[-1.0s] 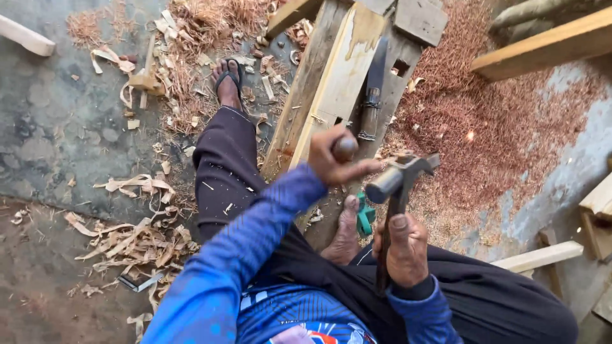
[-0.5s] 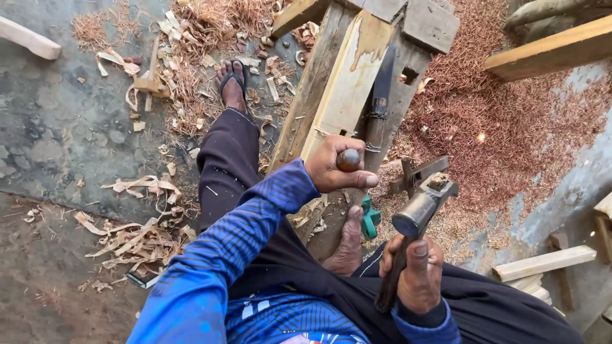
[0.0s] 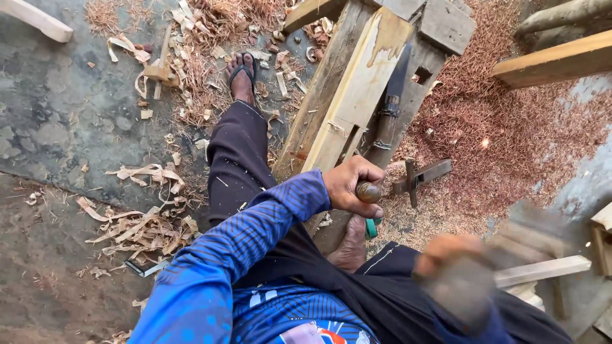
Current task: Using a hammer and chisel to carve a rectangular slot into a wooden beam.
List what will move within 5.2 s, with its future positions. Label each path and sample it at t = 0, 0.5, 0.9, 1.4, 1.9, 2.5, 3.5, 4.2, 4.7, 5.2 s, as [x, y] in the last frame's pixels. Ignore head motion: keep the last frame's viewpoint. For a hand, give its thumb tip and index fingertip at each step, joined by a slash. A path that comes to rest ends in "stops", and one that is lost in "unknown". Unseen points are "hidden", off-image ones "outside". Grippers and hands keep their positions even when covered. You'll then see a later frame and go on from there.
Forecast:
claw hammer with dark wooden handle: [469, 277] [434, 249] [422, 234] [495, 130] [506, 89] [454, 111] [420, 181] [604, 234] outside [595, 231]
chisel with orange-brown wooden handle: [363, 192] [384, 98] [368, 117] [381, 113] [364, 117] [372, 110] [365, 146] [385, 122] [401, 92] [371, 100]
left hand: [377, 216]/[359, 194] [424, 88]/[401, 86] [399, 127]/[384, 129] [407, 126]/[394, 122] [393, 117]/[381, 118] [393, 124]/[385, 120] [382, 160]/[369, 156] [410, 123]/[389, 131] [432, 99]/[413, 99] [397, 108]/[385, 106]
right hand: [435, 280]/[423, 260] [450, 262]/[412, 254] [420, 252]/[403, 235] [486, 150]/[468, 155] [490, 90]/[484, 107] [434, 112]/[441, 135] [411, 165]/[412, 187] outside/[565, 235] outside/[565, 224] outside/[552, 223]

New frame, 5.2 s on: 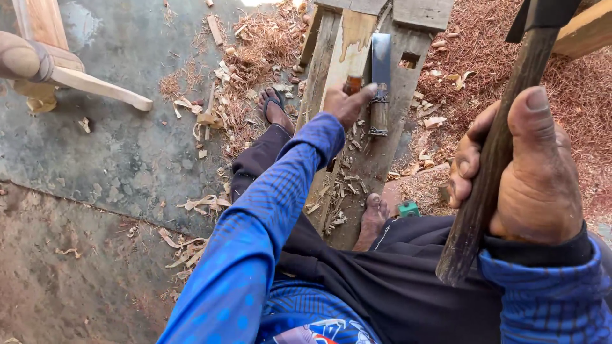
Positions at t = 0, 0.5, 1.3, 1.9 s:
claw hammer with dark wooden handle: [507, 119] [490, 124] [486, 123] [465, 72]
chisel with orange-brown wooden handle: [351, 91] [352, 57] [363, 71] [366, 71]
left hand: [375, 90]/[369, 94] [381, 58]/[376, 56] [387, 70]/[378, 72] [383, 76]/[373, 66]
right hand: [544, 101]/[481, 132] [516, 107]/[469, 131] [512, 103]/[467, 129] [463, 31]/[458, 67]

